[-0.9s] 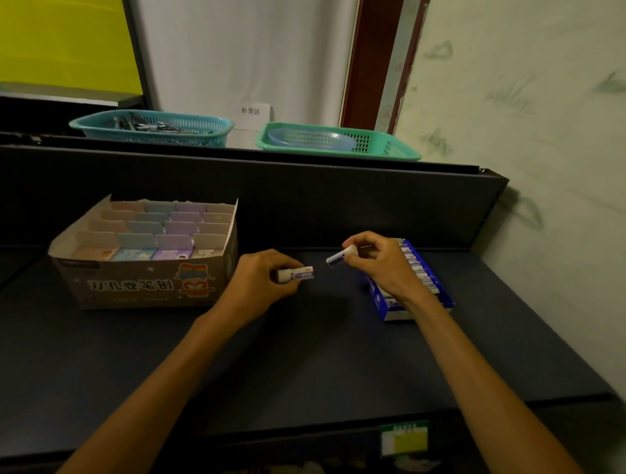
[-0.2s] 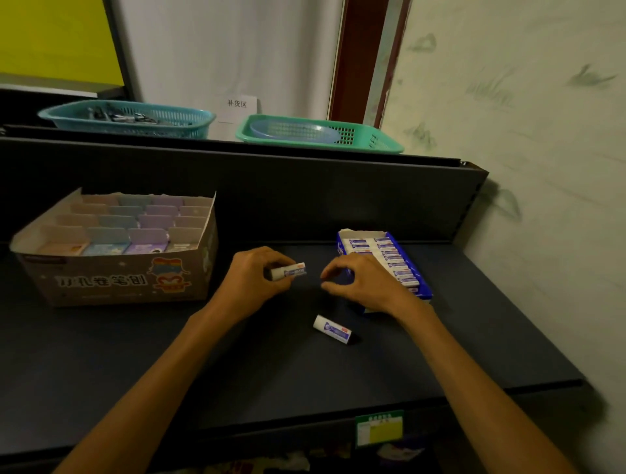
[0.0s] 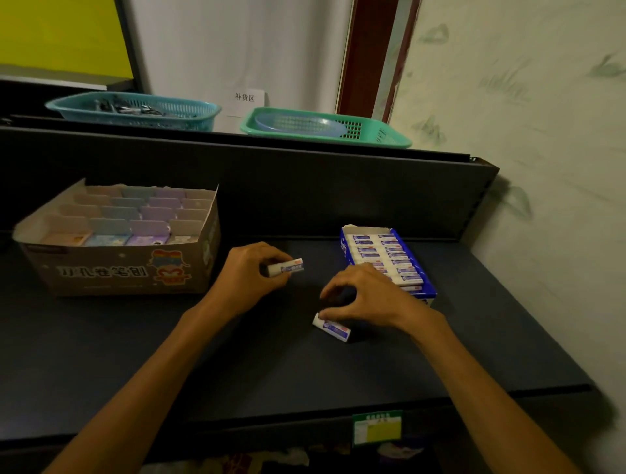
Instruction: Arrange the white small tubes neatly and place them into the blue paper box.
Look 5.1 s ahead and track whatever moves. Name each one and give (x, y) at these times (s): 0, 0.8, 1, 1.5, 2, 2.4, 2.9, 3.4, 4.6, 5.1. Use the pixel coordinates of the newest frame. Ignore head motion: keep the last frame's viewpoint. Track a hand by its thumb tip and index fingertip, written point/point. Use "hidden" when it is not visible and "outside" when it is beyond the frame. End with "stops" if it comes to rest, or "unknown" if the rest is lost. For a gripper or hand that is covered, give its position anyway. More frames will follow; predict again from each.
small white tube with blue label: (285, 267) (297, 263) (306, 261) (324, 257) (331, 256) (341, 260) (346, 262) (352, 273) (351, 279) (353, 284)
small white tube with blue label: (332, 327) (362, 260) (382, 261) (400, 259) (410, 248) (405, 256) (404, 261) (407, 253) (393, 274) (390, 281)
left hand: (286, 273)/(290, 254) (311, 273)/(315, 252) (325, 271)/(329, 249) (353, 267)/(356, 245) (363, 263)/(368, 243) (374, 267)/(378, 247) (381, 270)/(384, 251) (385, 279)/(390, 260) (380, 286)/(383, 277) (378, 286)/(381, 277)
right hand: (322, 311)/(320, 293) (362, 272)/(357, 248) (376, 272)/(374, 250) (400, 270)/(404, 252) (411, 260)/(413, 230) (413, 266)/(411, 246) (417, 265)/(416, 253) (427, 260)/(426, 231) (411, 283)/(400, 262) (411, 284)/(398, 272)

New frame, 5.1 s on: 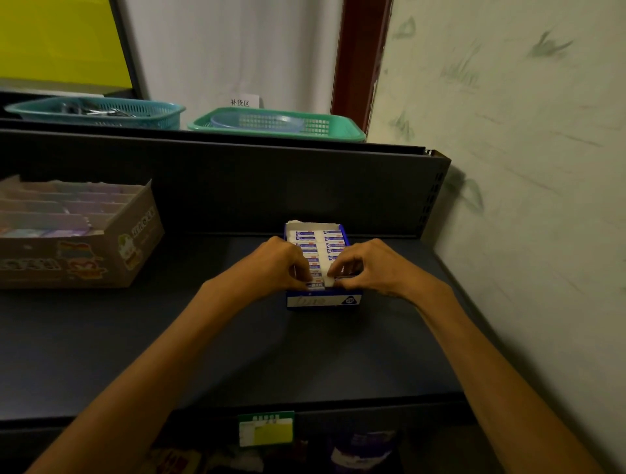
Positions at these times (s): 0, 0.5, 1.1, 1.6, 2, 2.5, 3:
small white tube with blue label: (307, 282) (307, 283) (262, 275) (262, 275) (262, 275) hidden hidden
small white tube with blue label: (339, 280) (341, 282) (294, 273) (294, 273) (294, 273) hidden hidden
blue paper box of tubes: (322, 265) (322, 265) (321, 264) (269, 256) (239, 256) (193, 259) (193, 259)
brown cartoon-printed display box: (63, 235) (63, 235) (63, 235) (63, 235) (63, 235) (81, 237) (134, 237)
left hand: (304, 282)/(311, 273) (304, 282)/(314, 270) (299, 294)/(300, 275) (241, 289)/(240, 278) (184, 287)/(190, 255) outside (31, 272)/(24, 228)
right hand: (339, 280)/(328, 267) (344, 284)/(332, 273) (334, 298)/(340, 267) (277, 291)/(287, 271) (247, 287)/(257, 261) (62, 263)/(79, 220) (132, 256)/(145, 235)

